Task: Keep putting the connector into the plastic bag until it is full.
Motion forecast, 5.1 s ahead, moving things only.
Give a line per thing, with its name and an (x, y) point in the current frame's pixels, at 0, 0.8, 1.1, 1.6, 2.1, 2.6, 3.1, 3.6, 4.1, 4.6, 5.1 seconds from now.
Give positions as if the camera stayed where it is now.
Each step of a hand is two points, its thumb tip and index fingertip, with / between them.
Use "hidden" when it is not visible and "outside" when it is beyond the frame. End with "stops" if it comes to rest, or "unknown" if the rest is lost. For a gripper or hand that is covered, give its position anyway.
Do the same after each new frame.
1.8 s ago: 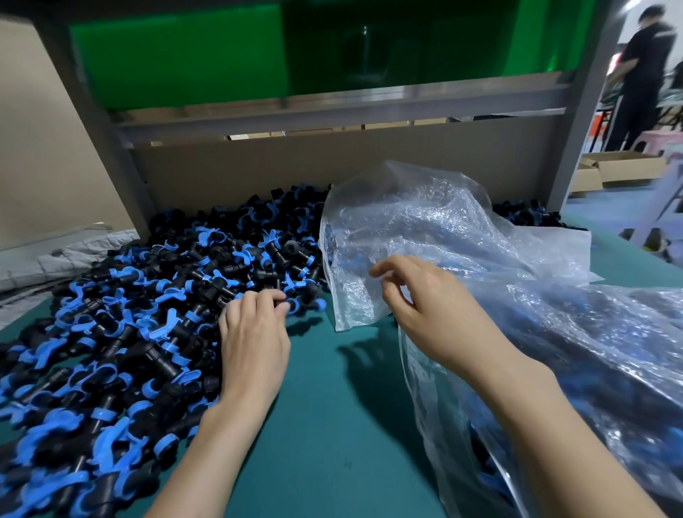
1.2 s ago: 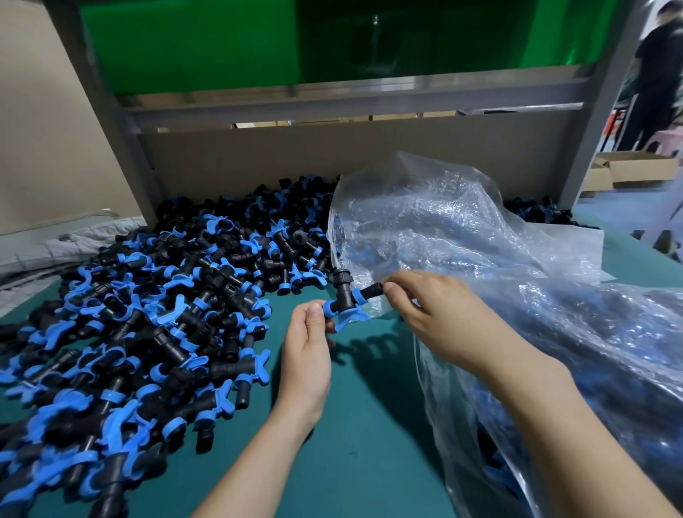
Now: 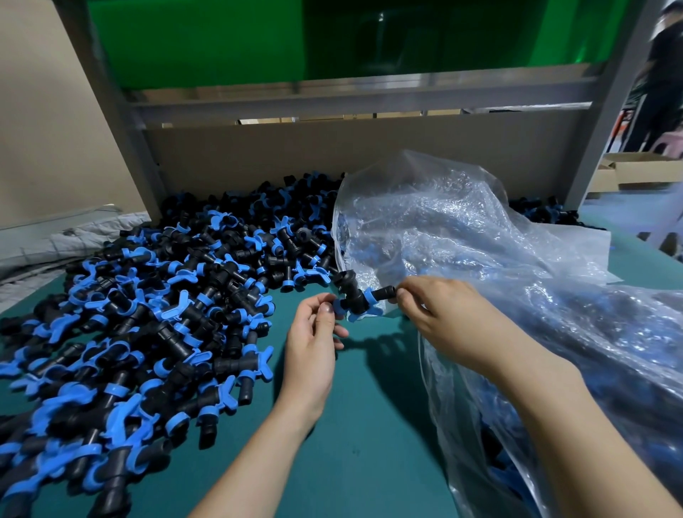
black and blue valve connector: (355, 299) (359, 307) (361, 310) (367, 311) (367, 307) (363, 306) (392, 305) (391, 307) hidden hidden hidden
left hand: (325, 304)/(335, 299) (332, 309)/(340, 298) (335, 312)/(342, 299) (339, 305)/(346, 298) (339, 302)/(344, 297) (336, 298)/(342, 307) (389, 339)/(393, 319) (396, 341)/(400, 322) unknown
right hand: (399, 285)/(405, 302) (394, 296)/(397, 294) (394, 299)/(391, 293) (402, 302)/(401, 304) (398, 304)/(402, 312) (397, 298)/(410, 321) (401, 305)/(412, 313) (400, 312)/(410, 321) unknown

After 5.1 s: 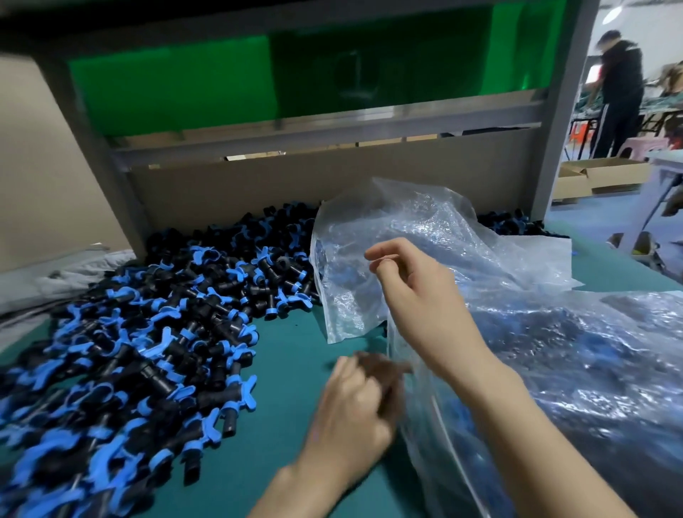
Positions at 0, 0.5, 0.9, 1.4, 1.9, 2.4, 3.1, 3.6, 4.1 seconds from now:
black and blue valve connector: hidden hidden (198, 314) (324, 328) (327, 331) (326, 331) (332, 335) (339, 339) (359, 328)

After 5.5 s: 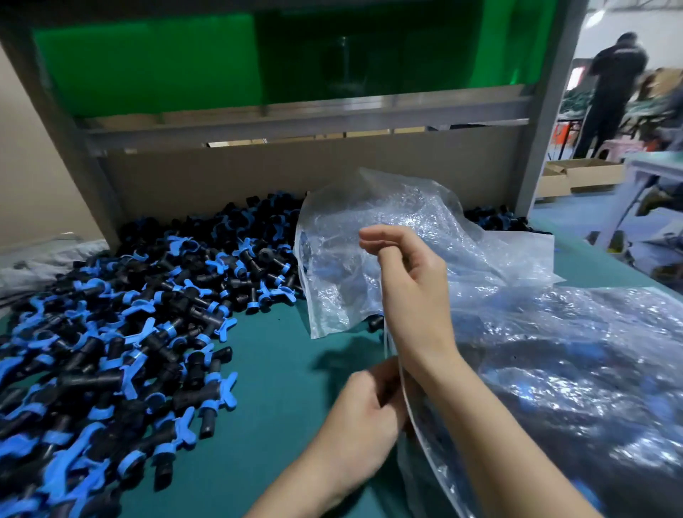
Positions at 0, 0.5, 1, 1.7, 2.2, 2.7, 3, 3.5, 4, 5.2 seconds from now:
black and blue valve connector: (391, 393) (673, 434) hidden hidden hidden hidden hidden hidden hidden hidden
black and blue valve connector: (197, 364) (197, 364) (197, 364) (195, 357) (294, 298) (308, 330) (307, 327) (310, 322) (311, 326) (324, 322)
clear plastic bag of connectors: (550, 390) (582, 400) (554, 389) (519, 382) stops
right hand: (387, 249)/(360, 236) (372, 247)/(344, 247) (365, 264)/(340, 269) (355, 297)/(337, 303) (344, 300)/(337, 291) (347, 316)/(338, 310) (340, 320)/(340, 316) (336, 315)/(349, 326) (340, 319)/(361, 340) (375, 320)/(356, 304)

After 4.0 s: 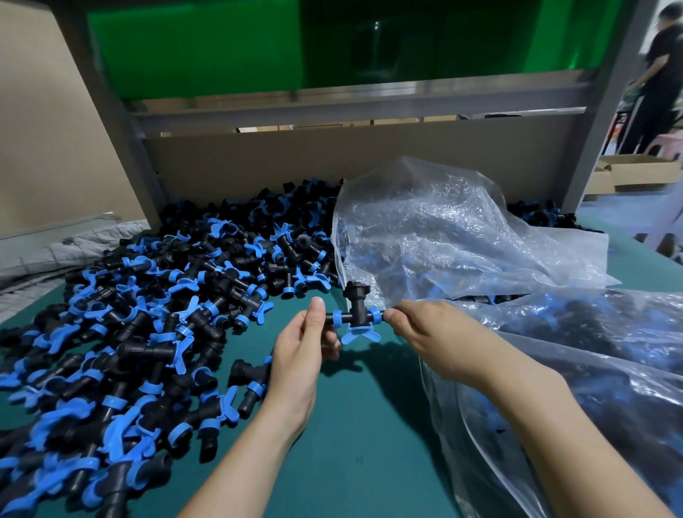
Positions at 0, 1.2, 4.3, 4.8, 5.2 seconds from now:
black and blue valve connector: (253, 377) (253, 377) (253, 377) (276, 363) (366, 337)
clear plastic bag of connectors: (576, 387) (576, 387) (627, 400) (598, 392) (579, 380)
left hand: (322, 299)/(338, 324) (341, 319)/(346, 312) (405, 358)/(414, 355) (308, 360)/(286, 336) (350, 303)/(365, 309)
right hand: (384, 309)/(404, 331) (418, 312)/(397, 295) (413, 245)/(451, 294) (391, 299)/(409, 319) (384, 327)/(385, 307)

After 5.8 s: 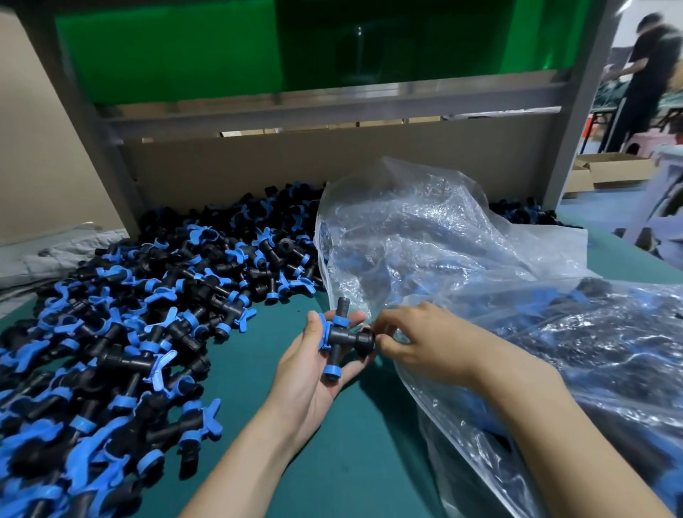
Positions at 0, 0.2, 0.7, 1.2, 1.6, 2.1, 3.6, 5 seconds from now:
black and blue valve connector: (340, 339) (338, 339) (358, 285) (351, 302) (342, 303) (351, 308) (353, 315) (320, 313)
left hand: (313, 311)/(348, 316) (318, 309)/(345, 316) (325, 314)/(343, 313) (334, 316)/(341, 318) (321, 313)/(329, 322) (331, 314)/(341, 321) (323, 305)/(331, 331) (320, 315)/(338, 316)
right hand: (374, 337)/(371, 337) (367, 351)/(370, 343) (368, 310)/(390, 315) (357, 336)/(370, 327) (364, 312)/(368, 275) (367, 311)/(366, 300) (380, 296)/(393, 326) (329, 336)/(340, 319)

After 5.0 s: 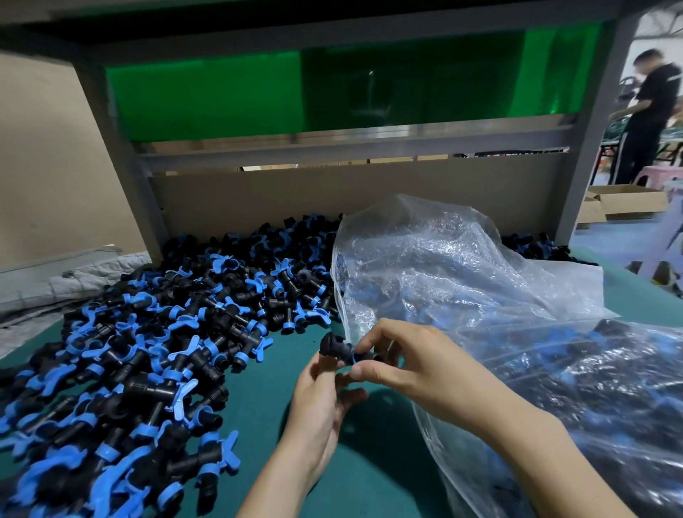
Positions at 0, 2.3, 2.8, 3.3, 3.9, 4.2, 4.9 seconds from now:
clear plastic bag of connectors: (574, 412) outside outside (598, 445) stops
handful of black and blue connectors: hidden hidden hidden (225, 445) (263, 425) (333, 393) (322, 387)
right hand: (351, 372)/(360, 355) (483, 324)/(473, 338) (422, 340)/(399, 361) (417, 390)/(398, 392) (417, 387)/(398, 400) (413, 382)/(397, 385) (364, 428)/(365, 372)

